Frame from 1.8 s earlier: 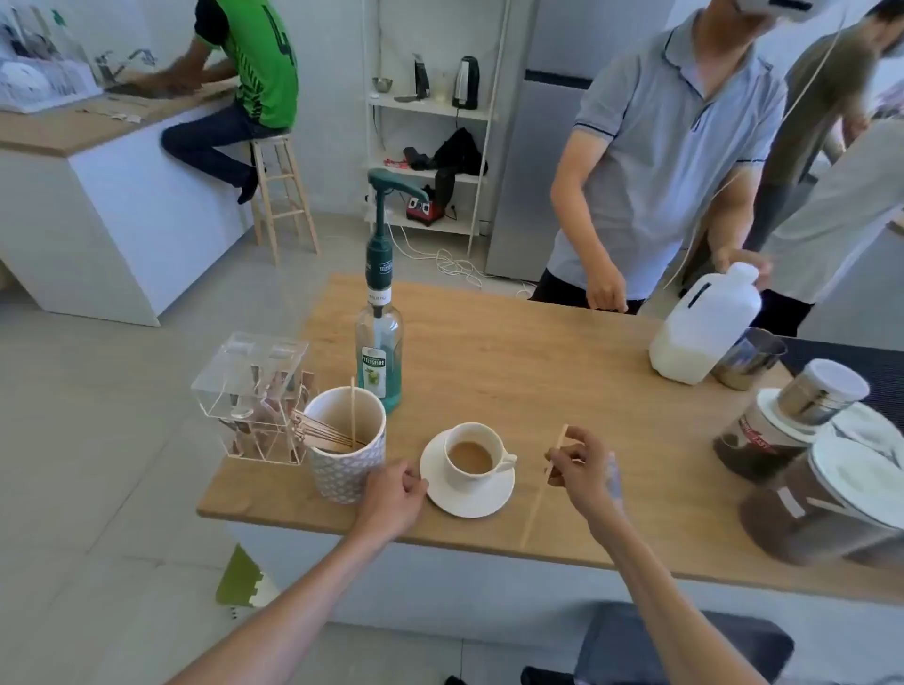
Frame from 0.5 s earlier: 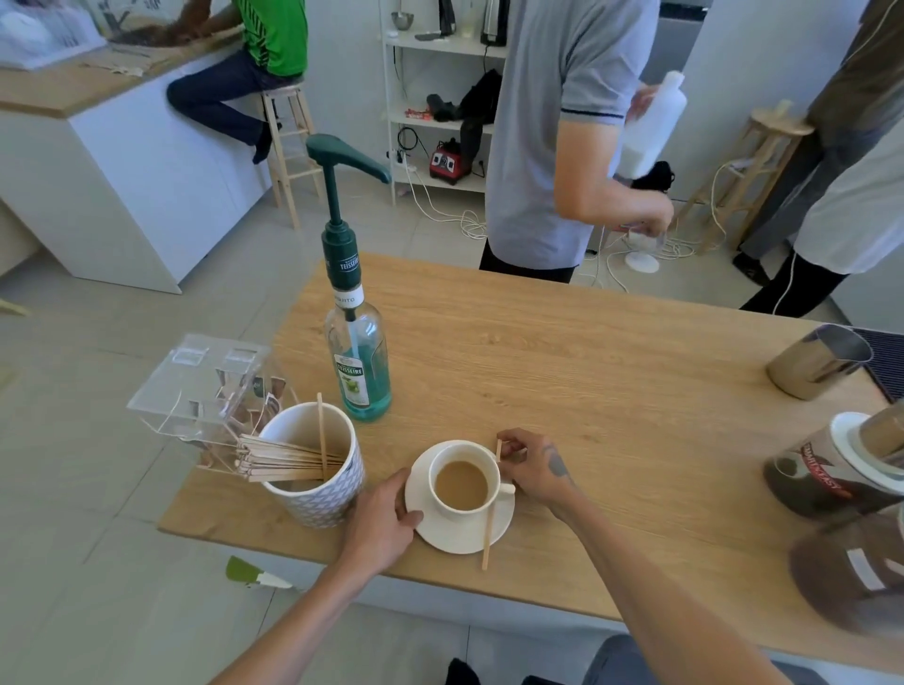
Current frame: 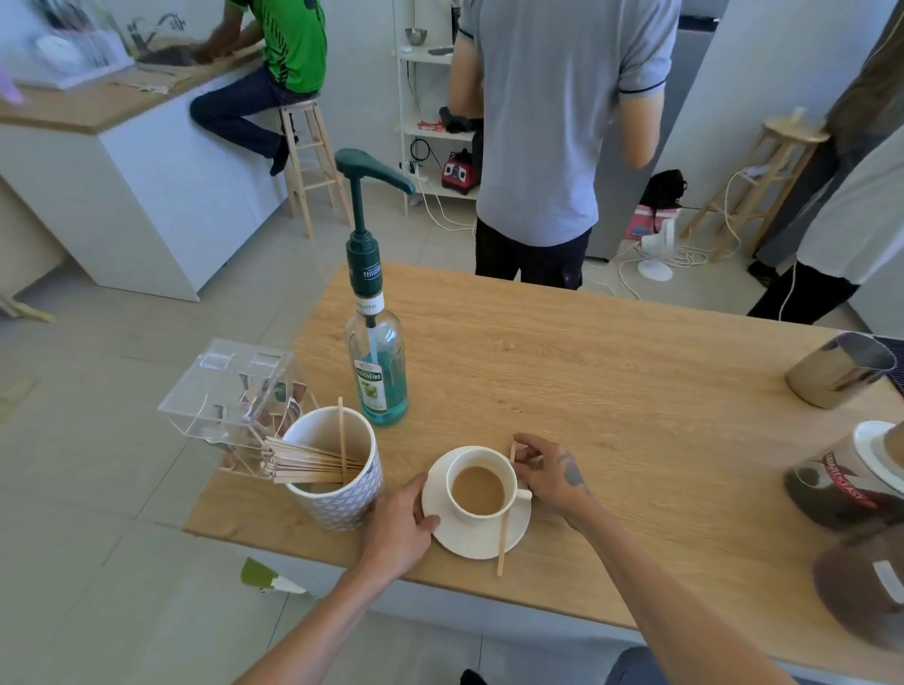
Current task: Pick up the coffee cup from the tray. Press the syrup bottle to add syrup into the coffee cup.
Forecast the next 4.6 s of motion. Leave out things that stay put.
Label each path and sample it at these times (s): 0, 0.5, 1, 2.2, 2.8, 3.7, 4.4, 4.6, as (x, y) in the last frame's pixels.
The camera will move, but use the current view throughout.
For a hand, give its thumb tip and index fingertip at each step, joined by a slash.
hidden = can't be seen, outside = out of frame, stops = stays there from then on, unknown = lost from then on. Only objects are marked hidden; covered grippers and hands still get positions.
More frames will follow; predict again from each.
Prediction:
white coffee cup: (480, 486) (480, 486) (479, 486) (456, 333) (420, 265) (428, 239) (428, 233) (427, 241)
wooden stirring stick: (507, 510) (505, 481) stops
left hand: (442, 510)/(438, 460) (455, 523)/(434, 465) (491, 532)/(469, 462) (455, 367)/(439, 303) (395, 252)/(378, 232) (398, 147)/(405, 169) (392, 154)/(412, 180) (392, 163)/(414, 191)
right hand: (510, 465)/(515, 441) (533, 483)/(527, 482) (522, 490)/(516, 498) (506, 320)/(499, 355) (475, 242)/(463, 285) (481, 216)/(468, 260) (485, 214)/(475, 255) (480, 223)/(471, 264)

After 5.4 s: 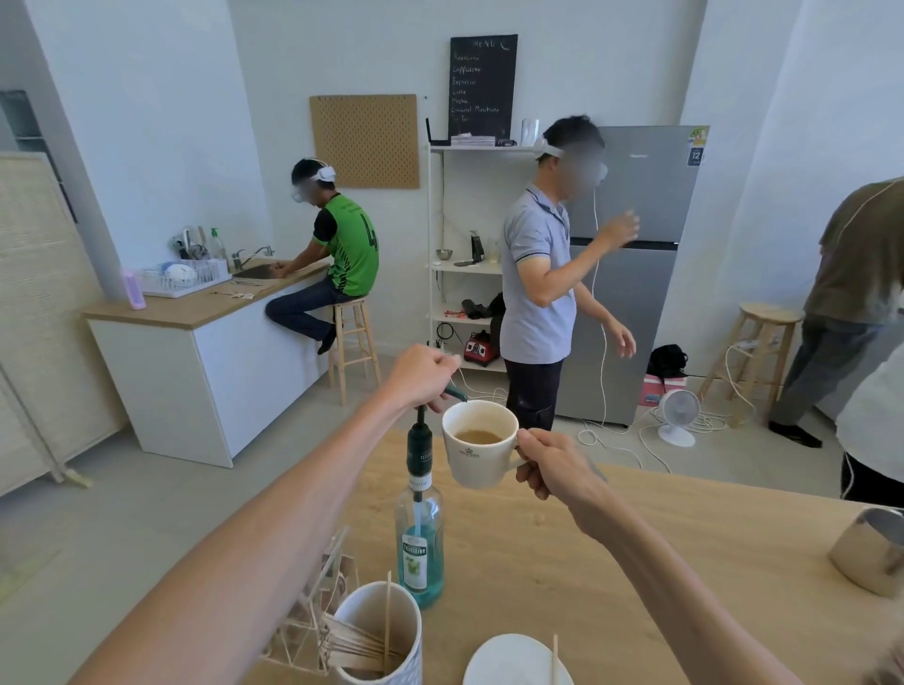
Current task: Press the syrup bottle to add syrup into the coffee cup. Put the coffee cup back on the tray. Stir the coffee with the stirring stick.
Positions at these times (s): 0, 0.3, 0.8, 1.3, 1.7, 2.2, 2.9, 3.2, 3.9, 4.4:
white coffee cup: (479, 442) (487, 454) (499, 481) (531, 564) (529, 636) (523, 670) (523, 674) stops
wooden stirring stick: (554, 664) (554, 664) (554, 664) (554, 664) (554, 664) (554, 664) (554, 664) outside (587, 671) (586, 603)
left hand: (455, 353)/(449, 382) (448, 321)/(436, 372) (405, 403)/(425, 411) (467, 530)/(499, 532) (478, 601)/(514, 613) (484, 647)/(508, 643) outside/(498, 644) outside/(495, 630) outside/(510, 631) outside/(514, 641)
right hand: (521, 433)/(518, 461) (530, 446)/(528, 473) (545, 477)/(540, 508) (580, 571)/(579, 603) (579, 645)/(576, 678) (569, 677)/outside (567, 678)/outside (563, 637)/(568, 654) (568, 607)/(579, 630) (638, 572)/(633, 575)

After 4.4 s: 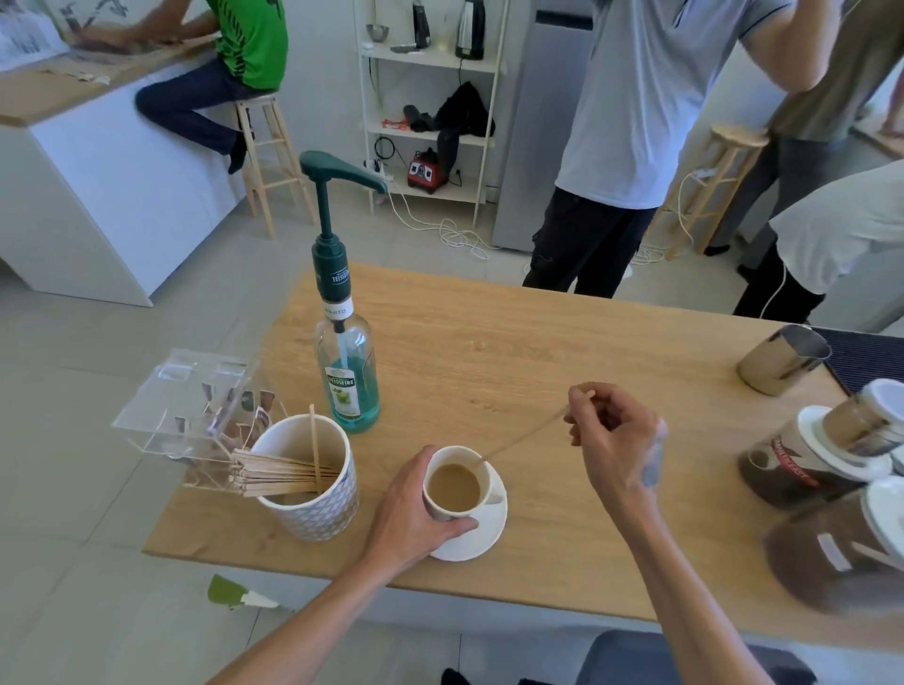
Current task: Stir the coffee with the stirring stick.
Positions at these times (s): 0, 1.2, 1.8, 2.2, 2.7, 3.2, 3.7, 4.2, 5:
wooden stirring stick: (525, 434) (504, 469) (490, 490) (504, 490) (495, 482) (493, 498) (494, 488) (479, 487) (496, 498)
right hand: (578, 393)/(573, 396) (537, 457)/(532, 456) (522, 475)/(513, 476) (540, 476)/(532, 478) (523, 485)/(519, 479) (523, 491)/(516, 489) (525, 480)/(521, 478) (496, 489)/(494, 487) (528, 483)/(523, 483)

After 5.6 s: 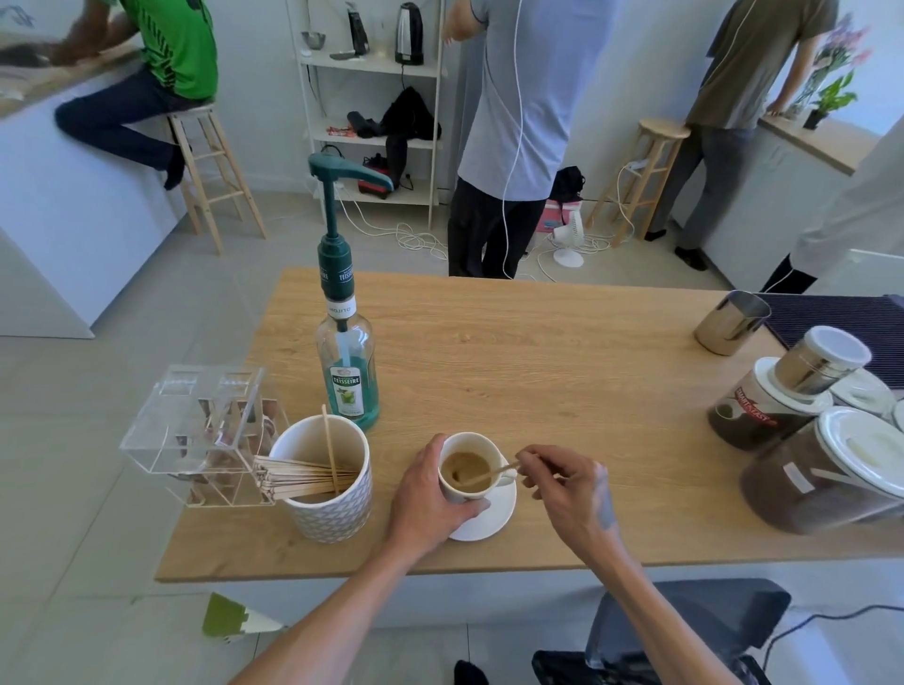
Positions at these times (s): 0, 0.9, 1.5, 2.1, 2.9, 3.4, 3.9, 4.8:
wooden stirring stick: (497, 470) (509, 455) (510, 459) (508, 465) (505, 447) (512, 465) (502, 448) (507, 447)
right hand: (525, 459)/(517, 458) (537, 454)/(531, 449) (543, 453)/(538, 450) (546, 447)/(539, 449) (524, 443)/(519, 440) (536, 443)/(530, 446) (521, 445)/(515, 443) (530, 444)/(526, 440)

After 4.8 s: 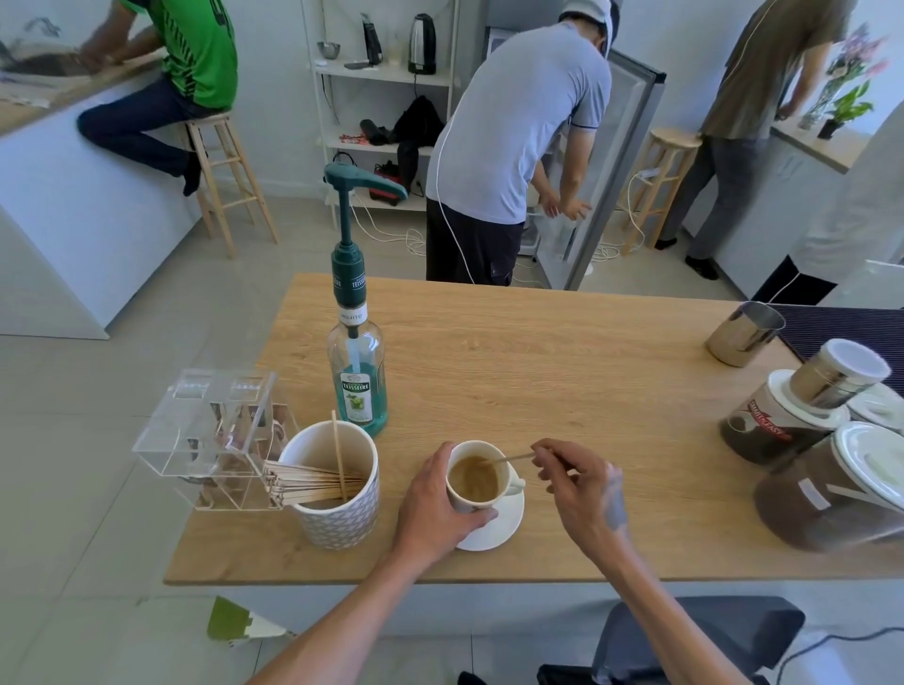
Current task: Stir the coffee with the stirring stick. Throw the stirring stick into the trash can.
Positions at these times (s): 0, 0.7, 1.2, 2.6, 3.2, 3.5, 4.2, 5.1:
wooden stirring stick: (517, 456) (511, 453) (516, 459) (519, 470) (516, 466) (530, 468) (565, 481) (545, 478)
right hand: (540, 454)/(536, 450) (530, 430)/(529, 435) (530, 435)/(530, 442) (549, 449)/(542, 451) (548, 445)/(541, 450) (580, 448)/(573, 451) (628, 471)/(616, 471) (612, 477)/(600, 476)

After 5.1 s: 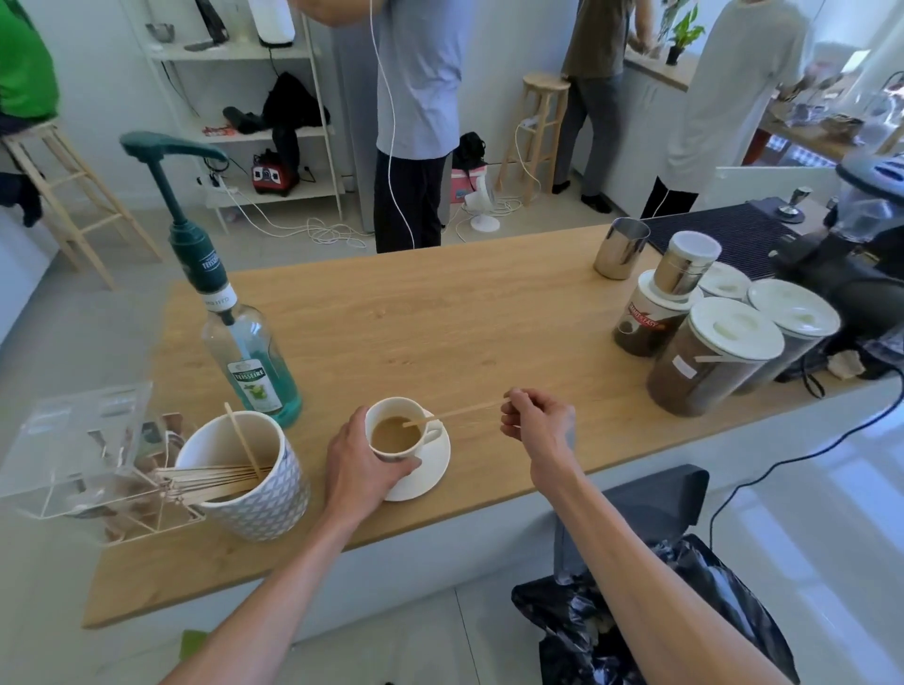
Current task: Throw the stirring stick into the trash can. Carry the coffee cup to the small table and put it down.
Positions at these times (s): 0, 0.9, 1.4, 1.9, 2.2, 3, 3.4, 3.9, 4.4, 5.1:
white coffee cup: (397, 431) (398, 431) (398, 431) (398, 431) (398, 431) (398, 431) (398, 431) (424, 429) (572, 470) outside
white saucer: (405, 458) (405, 458) (405, 458) (405, 458) (405, 458) (401, 454) (401, 454) (424, 455) (560, 494) outside
wooden stirring stick: (458, 412) (729, 570) (715, 651) hidden hidden hidden hidden hidden hidden hidden
left hand: (423, 462)/(380, 413) (572, 504)/(551, 449) (571, 520)/(553, 453) (583, 503)/(561, 469) (534, 422)/(515, 398) (335, 439)/(349, 446) (361, 459)/(363, 446) (377, 458)/(380, 435) (514, 481)/(523, 455) outside
right hand: (516, 395)/(505, 397) (786, 619)/(779, 615) (748, 672)/(742, 674) (730, 568)/(722, 565) (608, 464)/(599, 464) (447, 452)/(452, 441) (443, 452)/(446, 447) (468, 455)/(473, 447) (610, 517)/(621, 508) outside

